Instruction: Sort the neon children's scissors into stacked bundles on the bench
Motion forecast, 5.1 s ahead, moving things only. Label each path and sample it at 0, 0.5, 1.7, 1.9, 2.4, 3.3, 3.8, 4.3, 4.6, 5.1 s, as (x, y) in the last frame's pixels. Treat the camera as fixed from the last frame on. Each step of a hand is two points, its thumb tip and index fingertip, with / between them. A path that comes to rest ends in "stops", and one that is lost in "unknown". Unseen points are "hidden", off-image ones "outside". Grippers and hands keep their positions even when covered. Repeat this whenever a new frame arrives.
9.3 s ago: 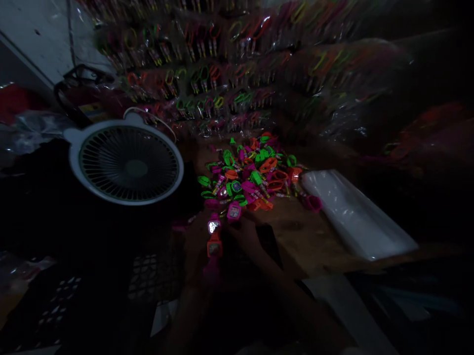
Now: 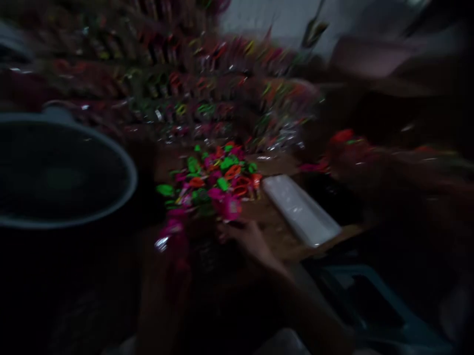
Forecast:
pink toy watch: (230, 206) (205, 266) hidden hidden hidden hidden hidden hidden hidden hidden
green round-faced toy watch: (200, 200) (200, 200) (200, 200) (203, 217) (191, 250) (186, 260) (185, 261) stops
pink toy watch: hidden hidden hidden hidden hidden (214, 200) (218, 202) (196, 226) (193, 228) (184, 233)
left hand: (189, 253)/(178, 244) (172, 281)/(178, 256) (175, 287)/(181, 267) (170, 286)/(180, 267) (169, 288)/(179, 272) (183, 263)/(186, 246) (179, 265)/(184, 247) (173, 268)/(182, 249) stops
right hand: (209, 234)/(210, 235) (197, 286)/(194, 285) (200, 229)/(199, 224) (201, 235)/(208, 221) (182, 267)/(182, 266) (194, 262)/(184, 256) (220, 211)/(219, 206) (196, 229)/(200, 226) (192, 233)/(194, 227) (183, 243)/(182, 238)

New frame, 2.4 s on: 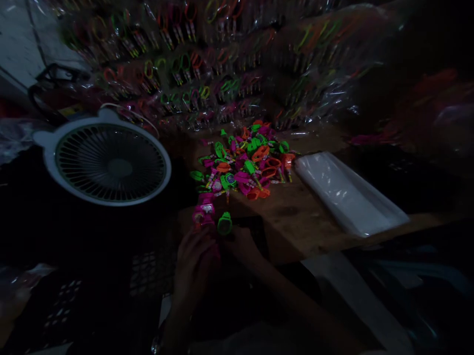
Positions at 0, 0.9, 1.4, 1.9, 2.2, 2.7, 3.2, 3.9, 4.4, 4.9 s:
green round-faced toy watch: (224, 225) (220, 232) (219, 233) (218, 234) (217, 234) (217, 234) (217, 234) (217, 234) (217, 234) hidden
pink toy watch: hidden (242, 180) (246, 182) (226, 204) (224, 206) (217, 210) (216, 213) (208, 209) (218, 217) (218, 217)
left hand: (207, 252)/(214, 242) (217, 235)/(218, 221) (214, 236)/(217, 222) (209, 238)/(216, 224) (209, 239)/(218, 224) (209, 239)/(217, 226) (206, 218)/(200, 201) (210, 219)/(204, 200) (216, 223)/(216, 205) (219, 228)/(219, 211)
right hand: (218, 238)/(218, 237) (227, 235)/(219, 229) (249, 191)/(248, 186) (227, 207)/(230, 205) (223, 210)/(225, 205) (217, 218)/(215, 215) (220, 228)/(220, 215) (218, 224)/(207, 220) (229, 201)/(225, 193) (227, 199)/(223, 192)

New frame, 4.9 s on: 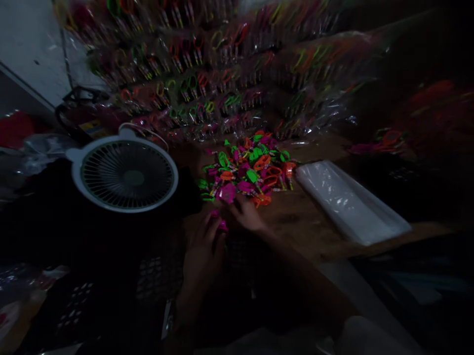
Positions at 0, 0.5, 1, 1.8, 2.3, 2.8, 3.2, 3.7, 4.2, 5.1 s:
pink toy watch: (227, 193) (233, 220) (232, 225) (226, 212) stops
pink toy watch: hidden (245, 188) (245, 188) (263, 195) (239, 223) (231, 227) (230, 223) stops
orange toy watch: hidden hidden hidden hidden (250, 202) (250, 202) (247, 208) (249, 223) (251, 242) (232, 241)
left hand: (222, 235)/(222, 219) (222, 236)/(218, 216) (231, 231)/(236, 214) (228, 219)/(230, 205) (220, 232)/(225, 220) (226, 230)/(232, 214) (227, 231)/(230, 215) (224, 232)/(228, 216) (215, 232)/(221, 222) (234, 246)/(229, 230)
right hand: (230, 207)/(227, 200) (231, 233)/(227, 230) (231, 232)/(227, 234) (248, 211)/(251, 207) (233, 238)/(230, 235) (233, 238)/(224, 234) (257, 211)/(250, 203) (244, 212)/(235, 211) (237, 256)/(241, 255) (231, 258)/(221, 256)

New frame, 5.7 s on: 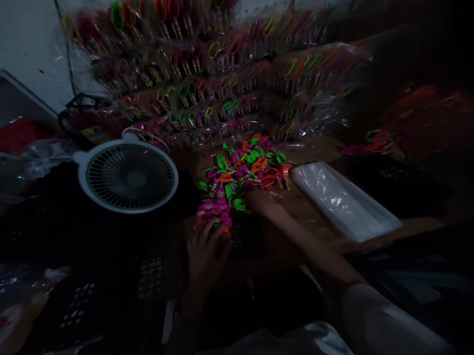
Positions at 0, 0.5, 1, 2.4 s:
green square-faced toy watch: (239, 204) (244, 183) (240, 206) (235, 212)
orange toy watch: (261, 201) (261, 201) (261, 201) (271, 198)
left hand: (227, 241)/(224, 225) (227, 240)/(223, 225) (226, 235)/(221, 218) (224, 215)/(229, 202)
right hand: (250, 199)/(246, 198) (246, 193)/(240, 190) (230, 220)/(228, 218) (261, 209)/(260, 202)

